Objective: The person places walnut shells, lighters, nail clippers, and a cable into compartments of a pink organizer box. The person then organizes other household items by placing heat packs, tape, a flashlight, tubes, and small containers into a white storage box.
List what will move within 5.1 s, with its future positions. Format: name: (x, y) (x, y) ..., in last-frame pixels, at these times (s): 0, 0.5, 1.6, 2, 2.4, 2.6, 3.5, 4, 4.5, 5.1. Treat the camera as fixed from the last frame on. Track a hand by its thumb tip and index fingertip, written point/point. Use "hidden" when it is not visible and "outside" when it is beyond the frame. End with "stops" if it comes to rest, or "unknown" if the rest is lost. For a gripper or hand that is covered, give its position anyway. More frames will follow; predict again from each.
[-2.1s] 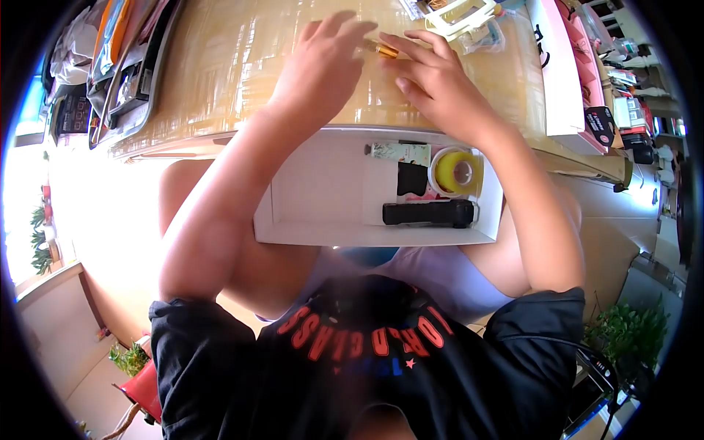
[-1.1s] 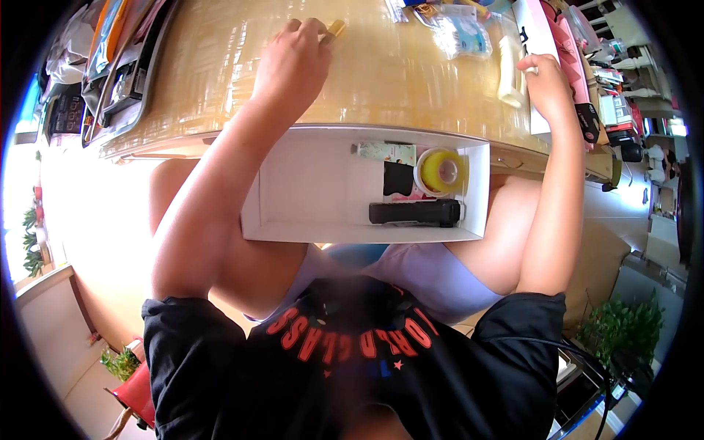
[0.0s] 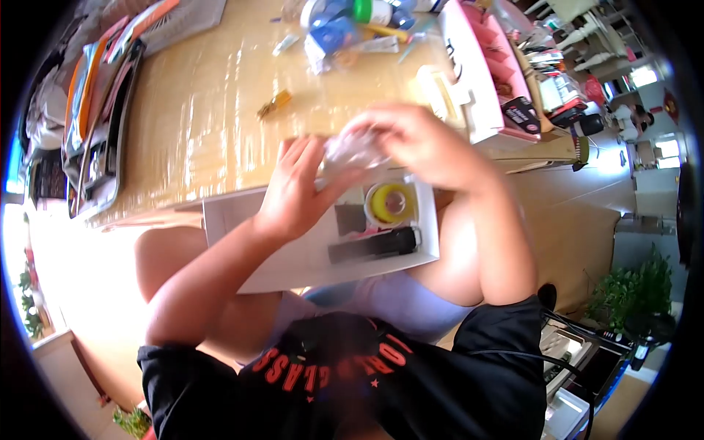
clear bag of white tablets: (354, 154) (460, 17) (498, 4) (480, 18) hidden hidden hidden hidden hidden hidden
yellow and pink tube: (385, 32) (385, 32) (385, 32) (385, 32) (385, 32) (377, 31) (328, 225) (334, 224) (336, 218) (327, 223)
white ointment tube: (376, 46) (376, 46) (376, 46) (376, 46) (376, 46) (376, 46) (376, 46) (376, 46) (376, 46) (357, 87)
left hand: (347, 176)/(338, 147) (343, 169)/(339, 146) (337, 160)/(338, 155) (338, 160)/(338, 154) (338, 159)/(340, 152) (339, 158)/(340, 151) (316, 215)/(313, 212) (313, 223)/(302, 221) (309, 215)/(302, 221) (304, 213)/(295, 215)
right hand: (377, 142)/(348, 131) (495, 49)/(487, 25) (519, 9)/(514, 1) (489, 21)/(478, 15) (461, 2)/outside (398, 39)/(383, 22) (369, 222)/(353, 208) (360, 219)/(353, 216) (364, 101)/(371, 102) (355, 110)/(378, 116)

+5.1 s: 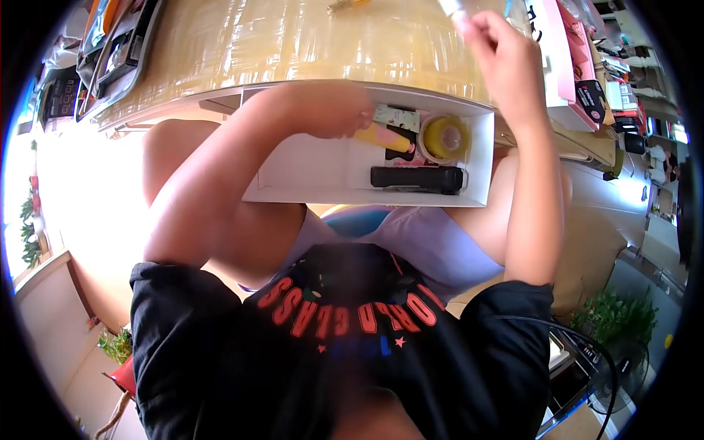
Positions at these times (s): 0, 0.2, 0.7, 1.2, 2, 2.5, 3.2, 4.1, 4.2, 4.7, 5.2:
small amber bottle with gold cap: (350, 3) (350, 3) (350, 3) (350, 3) (350, 3) (350, 3) (350, 3) (350, 3) outside outside outside
yellow and pink tube: (384, 137) (384, 135) (381, 130) (388, 134) (399, 140) (400, 139) (383, 137) stops
white ointment tube: (452, 8) (412, 76) (379, 145) (398, 158) stops
small blue box: outside outside outside outside outside outside outside outside outside outside (402, 11)
left hand: (360, 122)/(346, 123) (336, 153)/(338, 140) (354, 165)/(349, 153) (416, 140)/(414, 127) (382, 148)/(368, 145) (383, 137)/(372, 136) (393, 39)/(401, 22) (391, 40)/(400, 4) (393, 32)/outside (405, 32)/outside (386, 24)/outside
right hand: (456, 24)/(472, 40) (438, 100)/(459, 112) (407, 138)/(416, 141) (416, 109)/(434, 129) (443, 143)/(431, 144) (424, 127)/(417, 128) (427, 16)/outside outside outside outside outside

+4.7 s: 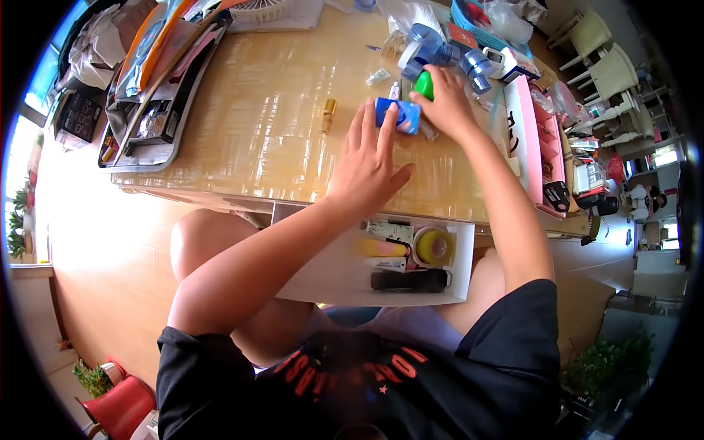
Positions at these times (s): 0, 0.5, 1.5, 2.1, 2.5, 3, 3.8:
white jar with green lid: (429, 86) (431, 111) stops
small blue box: (398, 115) (402, 134) (411, 129) hidden hidden hidden (398, 116)
clear jar with white lid: (403, 53) (400, 49) (308, 123) stops
translucent blue round jar: (426, 38) (424, 38) (421, 37) (307, 57) (282, 68) (302, 79) (305, 81)
left hand: (407, 166)/(394, 106) (392, 157)/(394, 112) (392, 158)/(388, 121) (395, 158)/(391, 122) (395, 167)/(401, 132) (394, 156)/(394, 116) (389, 132)/(378, 119)
right hand: (414, 93)/(425, 66) (398, 55)/(409, 33) (403, 25)/(426, 5) (301, 42)/(305, 42) (272, 65)/(300, 49) (305, 85)/(316, 64) (386, 84)/(387, 74)

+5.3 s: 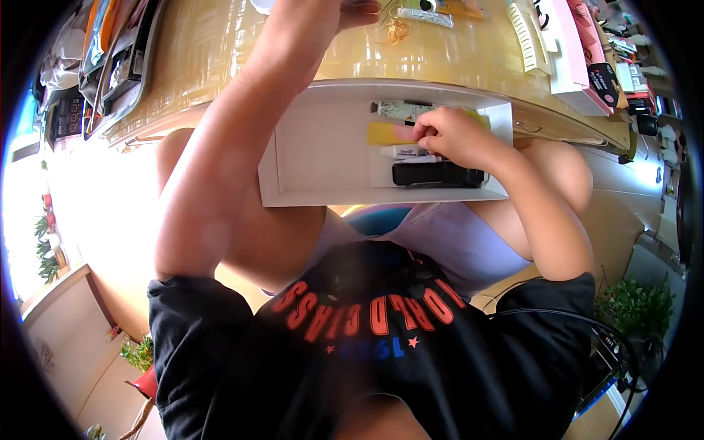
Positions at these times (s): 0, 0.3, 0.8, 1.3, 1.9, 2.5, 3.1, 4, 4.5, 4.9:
small blue box: hidden hidden (457, 44) (492, 82) (480, 112) (569, 142) (661, 115) hidden hidden hidden
left hand: outside outside (452, 61)/(433, 29) (454, 125)/(467, 107) (452, 161)/(471, 145) (464, 213)/(476, 191) (485, 212)/(504, 196) (497, 207)/(503, 189) (487, 206)/(498, 192) (467, 218)/(482, 199)
right hand: (422, 142)/(420, 138) (453, 90)/(449, 97) (483, 61)/(467, 23) (511, 95)/(511, 81) (497, 119)/(491, 109) (582, 137)/(575, 124) unknown

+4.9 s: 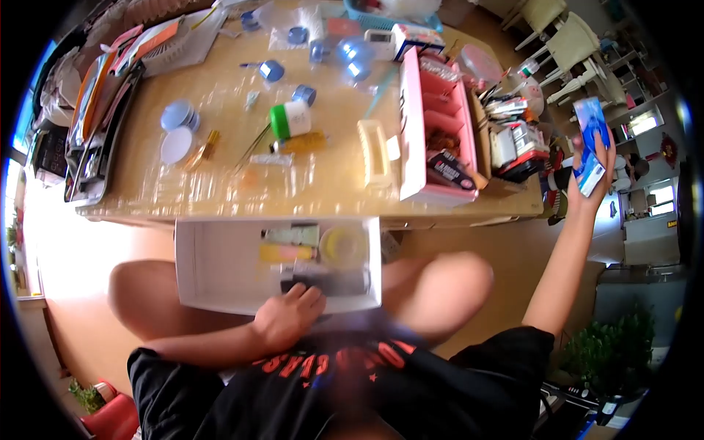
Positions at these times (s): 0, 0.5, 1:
small blue box: (592, 121) (348, 204) (325, 231)
flat blue packet: (588, 174) (357, 270) (345, 279)
left hand: (308, 319)/(321, 304) (296, 314)/(300, 306) (290, 310)/(292, 305)
right hand: (602, 136)/(602, 125) (359, 218)/(357, 195) (341, 240)/(340, 228)

